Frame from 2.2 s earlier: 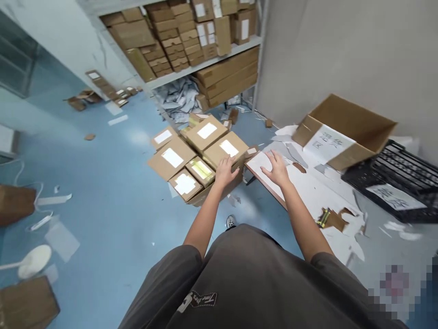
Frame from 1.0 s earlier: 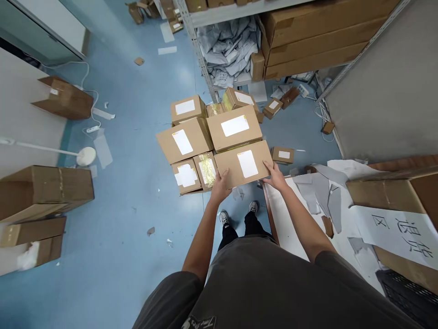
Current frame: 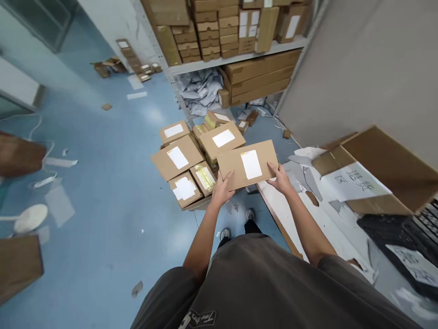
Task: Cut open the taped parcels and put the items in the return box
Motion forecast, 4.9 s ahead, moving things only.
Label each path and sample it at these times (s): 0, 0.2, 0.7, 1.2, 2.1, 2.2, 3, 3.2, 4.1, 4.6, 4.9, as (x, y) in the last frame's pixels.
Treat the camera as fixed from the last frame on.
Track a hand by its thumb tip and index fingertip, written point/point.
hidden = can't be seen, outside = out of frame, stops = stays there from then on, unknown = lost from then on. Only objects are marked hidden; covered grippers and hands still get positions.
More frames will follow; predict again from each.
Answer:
cardboard parcel with yellow tape: (248, 165) (262, 170) (320, 217) (321, 225) (320, 222) (320, 224) (324, 223) (322, 223) (329, 225) (335, 228) (338, 228)
left hand: (233, 191)/(232, 171) (237, 193)/(242, 172) (282, 217)/(300, 203) (291, 220)/(304, 212) (336, 211)/(341, 203) (336, 214)/(341, 207) (296, 230)/(308, 221) (290, 226)/(306, 219) (330, 208)/(335, 203) (320, 222)/(328, 208) (320, 221)/(327, 213)
right hand: (267, 180)/(268, 163) (277, 191)/(284, 172) (320, 244)/(338, 233) (316, 249)/(330, 242) (323, 242)/(321, 245) (322, 241)/(316, 244) (311, 245)/(323, 237) (305, 246)/(318, 237) (354, 229)/(351, 227) (342, 245)/(352, 239) (343, 243)/(347, 235)

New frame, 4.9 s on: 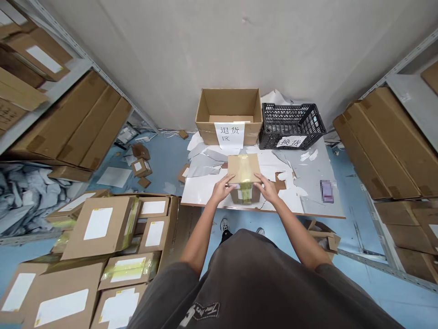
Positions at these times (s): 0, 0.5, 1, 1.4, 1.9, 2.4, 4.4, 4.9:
yellow and black utility knife: (271, 189) (271, 189) (271, 189) (271, 189) (271, 189) (271, 189) (235, 165) (233, 164)
left hand: (235, 185)/(234, 174) (237, 165)/(233, 156) (238, 200)/(237, 185) (232, 165)/(230, 159) (233, 186)/(228, 172) (230, 165)/(227, 159) (241, 181)/(230, 162) (241, 181)/(230, 162)
right hand: (255, 182)/(254, 173) (252, 161)/(253, 156) (254, 198)/(252, 186) (253, 162)/(254, 158) (253, 183)/(254, 170) (248, 161)/(250, 156) (239, 167)/(239, 161) (237, 167)/(239, 162)

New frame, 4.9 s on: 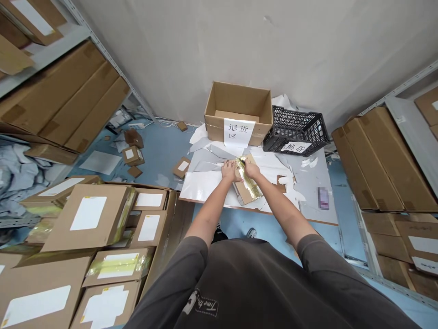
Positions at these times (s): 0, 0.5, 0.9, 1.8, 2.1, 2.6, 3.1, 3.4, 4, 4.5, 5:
cardboard parcel with yellow tape: (246, 181) (245, 181) (246, 181) (248, 178) (248, 178) (248, 180) (234, 179) stops
yellow and black utility knife: (243, 164) (245, 165) (247, 166) (260, 193) (264, 202) (272, 183) (263, 173) (265, 175) (265, 195) (265, 200) (271, 200)
left hand: (246, 181)/(235, 161) (240, 181)/(234, 162) (240, 181)/(234, 162) (241, 181)/(235, 162) (241, 180)/(235, 162) (240, 182)/(232, 160) (245, 199)/(247, 180) (245, 201)/(252, 185) (243, 202)/(249, 184) (243, 202)/(250, 183) (248, 196)/(252, 180)

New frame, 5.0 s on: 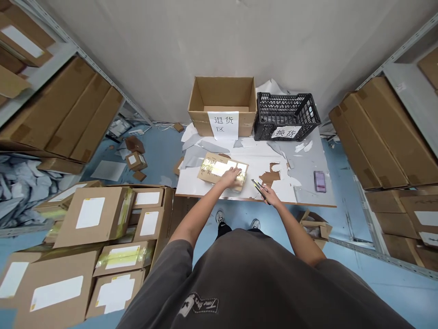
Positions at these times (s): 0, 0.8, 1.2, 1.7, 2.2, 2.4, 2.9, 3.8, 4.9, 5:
yellow and black utility knife: (259, 186) (256, 181) (254, 179) (259, 174) (246, 169) (241, 153) (249, 174) (245, 150) (256, 176) (257, 180)
left hand: (239, 185)/(241, 170) (240, 172)/(240, 162) (240, 174)/(240, 164) (239, 175)/(240, 165) (219, 171)/(218, 157) (217, 173)/(207, 164) (222, 176)/(226, 165) (238, 184)/(235, 165) (234, 186)/(237, 169) (234, 186)/(237, 169)
right hand: (258, 187)/(258, 190) (256, 184)/(254, 178) (255, 182)/(253, 177) (259, 178)/(258, 173) (238, 177)/(246, 170) (236, 160)/(242, 154) (241, 178)/(249, 176) (239, 158)/(247, 152) (253, 178)/(259, 181) (252, 179)/(258, 182)

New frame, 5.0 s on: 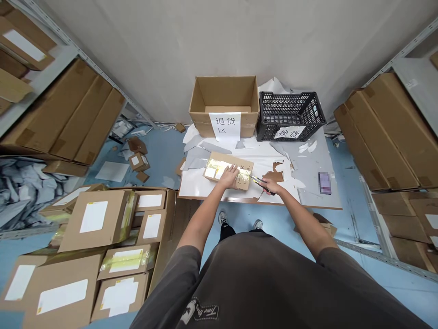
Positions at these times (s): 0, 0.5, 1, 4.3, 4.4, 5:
yellow and black utility knife: (260, 183) (262, 186) (260, 179) (242, 174) (239, 175) (225, 154)
left hand: (236, 189)/(239, 172) (240, 179)/(239, 167) (240, 173)/(241, 161) unknown
right hand: (255, 181)/(261, 184) (258, 185)/(264, 189) (260, 180)/(258, 177) (239, 170)/(234, 167) (234, 173)/(230, 171) (223, 156)/(225, 155)

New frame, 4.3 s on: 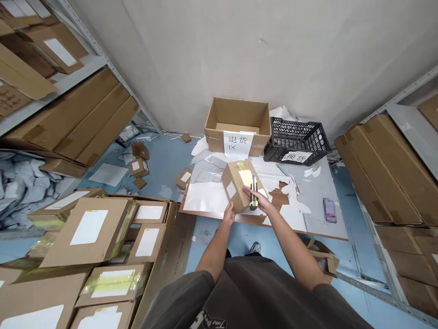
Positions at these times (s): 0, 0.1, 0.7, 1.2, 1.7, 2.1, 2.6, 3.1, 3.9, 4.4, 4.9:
cardboard parcel with yellow tape: (243, 186) (242, 186) (239, 189) (241, 189) (240, 187) (242, 187) (234, 185) (233, 186) (231, 193) stops
yellow and black utility knife: (253, 194) (251, 195) (235, 171) (235, 173) (244, 192) (259, 213) (262, 179) (260, 180) (262, 203) (263, 209) (266, 216)
right hand: (251, 190)/(246, 186) (246, 192)/(241, 190) (234, 173)/(235, 172) (234, 175)/(237, 172) (239, 193)/(243, 191) (259, 214)/(260, 215) (252, 187)/(261, 183) (251, 189)/(260, 184) (261, 203)/(264, 207) (261, 204)/(264, 211) (263, 211)/(267, 217)

